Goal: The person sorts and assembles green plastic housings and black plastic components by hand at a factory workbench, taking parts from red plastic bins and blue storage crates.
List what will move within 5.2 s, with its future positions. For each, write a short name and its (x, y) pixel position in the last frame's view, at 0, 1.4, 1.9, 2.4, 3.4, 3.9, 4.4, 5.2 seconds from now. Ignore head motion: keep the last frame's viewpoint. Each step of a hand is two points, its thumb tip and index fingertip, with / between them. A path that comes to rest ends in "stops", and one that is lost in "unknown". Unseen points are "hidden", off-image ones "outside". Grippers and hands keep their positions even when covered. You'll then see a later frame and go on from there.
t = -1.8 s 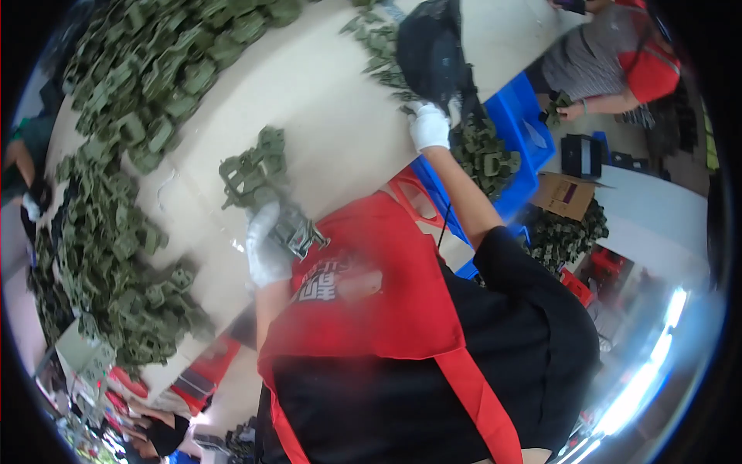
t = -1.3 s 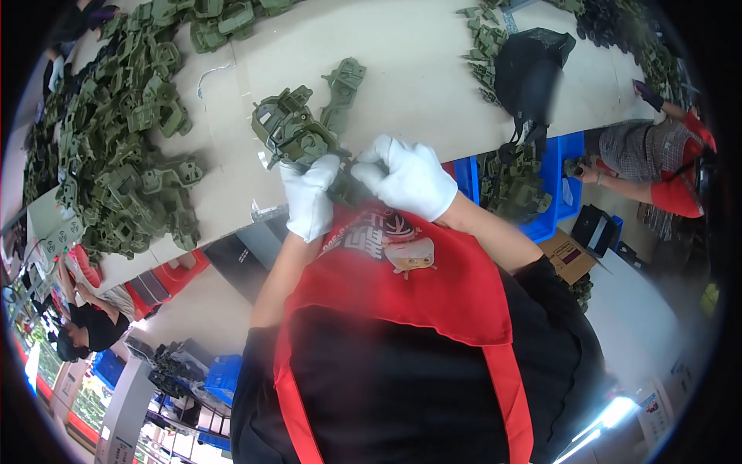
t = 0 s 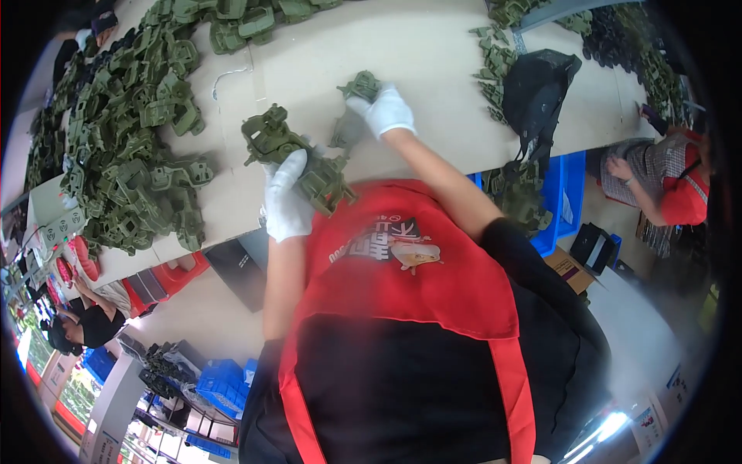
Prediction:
green plastic toy car body: (296, 160) (280, 139) (360, 192) (357, 191) (339, 203) (343, 187) (265, 149) (96, 27)
green plastic chassis insert: (354, 110) (300, 135) hidden hidden hidden hidden hidden hidden
left hand: (297, 155)/(293, 137) (287, 139)/(300, 111) (368, 225)/(349, 170) (375, 207)/(360, 177) (356, 207)/(347, 174) (365, 195)/(341, 153) (287, 143)/(280, 124) (160, 39)/(152, 39)
right hand: (357, 102)/(375, 95) (333, 151)/(325, 111) (392, 214)/(354, 160) (378, 173)/(364, 147) (353, 202)/(332, 173) (376, 203)/(349, 132) (304, 168)/(304, 114) (377, 129)/(388, 114)

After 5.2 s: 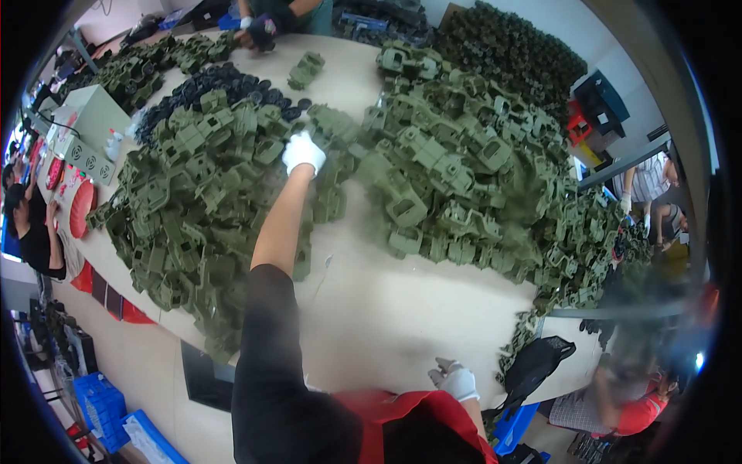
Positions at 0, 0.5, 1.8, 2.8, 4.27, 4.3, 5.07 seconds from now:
green plastic toy car body: hidden (292, 139) (409, 346) (437, 378) (322, 139) (317, 124) (348, 69)
left hand: (314, 145)/(306, 133) (290, 156)/(283, 151) (412, 373)/(393, 329) (428, 356)/(423, 322) (288, 156)/(290, 147) (284, 129)/(286, 123) (307, 193)/(286, 153)
right hand: (430, 372)/(438, 360) (423, 379)/(429, 366) (406, 369)/(416, 339) (435, 392)/(439, 352) (400, 348)/(410, 321) (400, 348)/(409, 324) (389, 360)/(398, 345)

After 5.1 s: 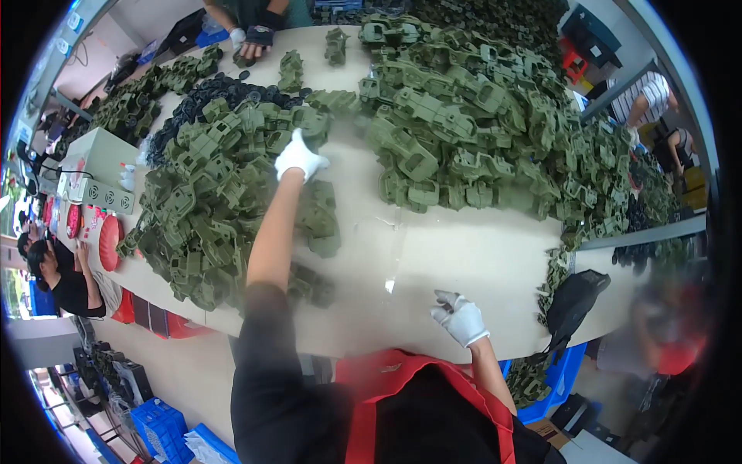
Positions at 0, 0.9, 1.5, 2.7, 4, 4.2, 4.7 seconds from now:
green plastic toy car body: (308, 125) (443, 302) (429, 301) (402, 266) (315, 66) stops
left hand: (326, 166)/(298, 135) (452, 331)/(460, 293) (458, 329)/(440, 289) (423, 277)/(411, 258) (314, 128)/(310, 118) (308, 129)/(304, 123) (342, 269)/(329, 231)
right hand: (432, 310)/(438, 295) (492, 350)/(515, 309) (450, 325)/(447, 306) (416, 309)/(416, 283) (438, 296)/(437, 286) (440, 302)/(440, 293) (430, 289)/(436, 261)

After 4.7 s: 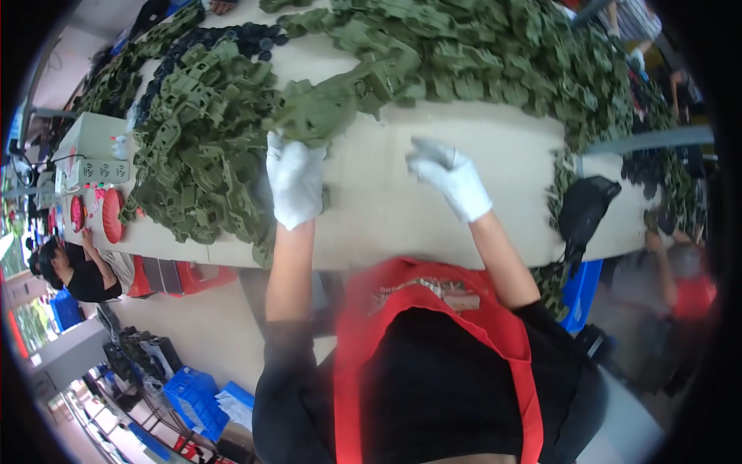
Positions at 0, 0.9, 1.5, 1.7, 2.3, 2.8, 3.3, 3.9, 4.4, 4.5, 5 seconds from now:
green plastic toy car body: (319, 110) (473, 185) (456, 211) (467, 209) (490, 211) (488, 219) (396, 240) (271, 24) (235, 14) (235, 14) hidden
green plastic toy car body: hidden hidden hidden hidden hidden hidden hidden (208, 105) (203, 118) (200, 111) (321, 161)
left hand: (307, 143)/(295, 115) (460, 188)/(442, 155) (444, 228)/(429, 183) (459, 234)/(440, 188) (457, 158)/(452, 141) (484, 195)/(466, 176) (387, 217)/(373, 205) (233, 194)/(217, 186) (240, 213)/(233, 207) (234, 210)/(225, 203) (345, 170)/(322, 136)
right hand: (417, 171)/(420, 144) (503, 157)/(486, 149) (454, 229)/(446, 203) (462, 229)/(454, 206) (495, 213)/(474, 199) (473, 244)/(463, 224) (419, 262)/(407, 228) (277, 8)/(286, 19) (249, 111)/(222, 95) (248, 106)/(226, 84) (337, 125)/(337, 119)

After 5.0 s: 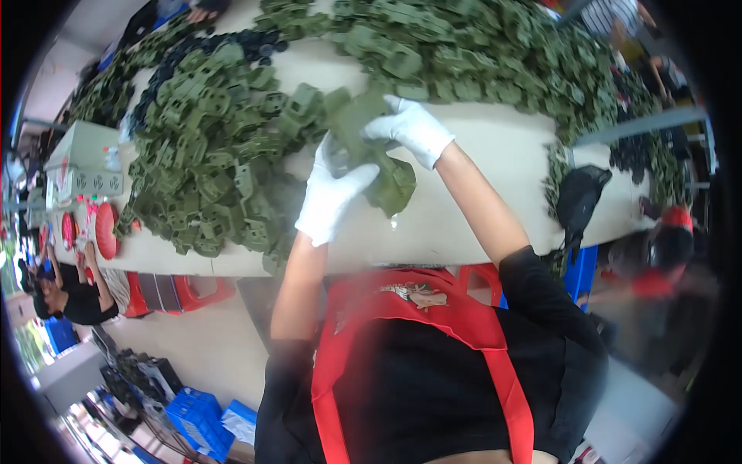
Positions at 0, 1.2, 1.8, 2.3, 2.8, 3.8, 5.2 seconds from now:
green plastic toy car body: (369, 151) (502, 207) (532, 215) (533, 231) (545, 234) (526, 227) (533, 217)
green plastic chassis insert: hidden (495, 207) (488, 175) stops
left hand: (373, 166)/(343, 135) (464, 225)/(460, 198) (487, 186)/(486, 191) (498, 221)/(492, 197) (508, 228)/(500, 202) (488, 219)/(483, 204) (497, 226)/(492, 202)
right hand: (364, 123)/(360, 118) (487, 220)/(480, 213) (528, 217)/(529, 217) (534, 216)/(536, 205) (518, 209)/(521, 202) (518, 191)/(515, 187) (510, 245)/(511, 239)

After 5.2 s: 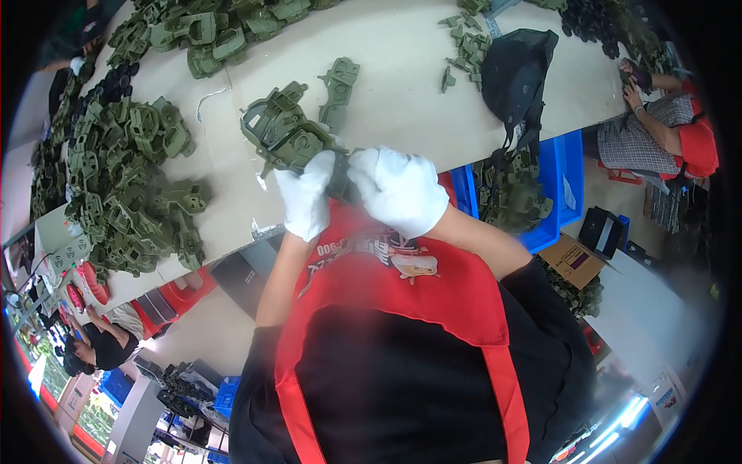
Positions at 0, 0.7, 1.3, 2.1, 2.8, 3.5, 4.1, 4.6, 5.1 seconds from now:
green plastic toy car body: (304, 145) (331, 159) (325, 161) (268, 169) (281, 151) (277, 158) (279, 153) (252, 151) (237, 163)
green plastic chassis insert: (337, 93) (337, 93) (337, 93) (324, 87) (285, 147) (283, 154) (285, 153) (257, 148) (242, 159)
left hand: (329, 157)/(316, 128) (351, 167)/(340, 139) (345, 165)/(331, 144) (258, 166)/(272, 149) (244, 193)/(279, 130) (241, 206)/(279, 116) (257, 154)/(274, 117) (221, 172)/(238, 130) (227, 171)/(229, 132)
right hand: (360, 175)/(360, 166) (363, 163)/(361, 148) (319, 113)/(325, 110) (323, 85)/(339, 85) (303, 124)/(279, 108) (310, 127)/(284, 111) (279, 125)/(260, 102) (311, 222)/(324, 134) (309, 209)/(307, 128)

